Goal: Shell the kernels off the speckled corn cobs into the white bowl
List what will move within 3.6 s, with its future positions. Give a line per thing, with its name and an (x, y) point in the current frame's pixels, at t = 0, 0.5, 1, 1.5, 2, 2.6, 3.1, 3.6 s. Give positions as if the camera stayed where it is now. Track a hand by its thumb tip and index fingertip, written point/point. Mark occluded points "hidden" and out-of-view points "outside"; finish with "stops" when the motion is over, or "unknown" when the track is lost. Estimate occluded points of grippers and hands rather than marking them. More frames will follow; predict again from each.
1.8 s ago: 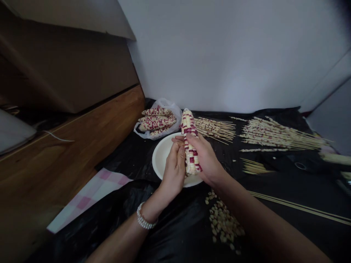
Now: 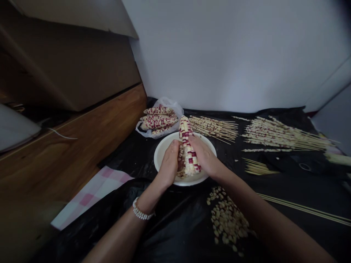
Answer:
speckled purple and white corn cob: (189, 146) (186, 148) (184, 149) (184, 150) (183, 150) (183, 149) (192, 144) (199, 136)
left hand: (179, 140)/(184, 151) (183, 143)/(185, 153) (177, 138)/(186, 147) (180, 142)/(180, 155) (179, 142)/(182, 151) (179, 145)/(181, 148) (180, 142)/(187, 143) unknown
right hand: (188, 138)/(183, 143) (186, 139)/(181, 145) (186, 140)/(180, 147) (185, 141)/(179, 147) (184, 142)/(179, 148) (181, 144)/(179, 145) (194, 133)/(187, 139) (201, 127)/(195, 133)

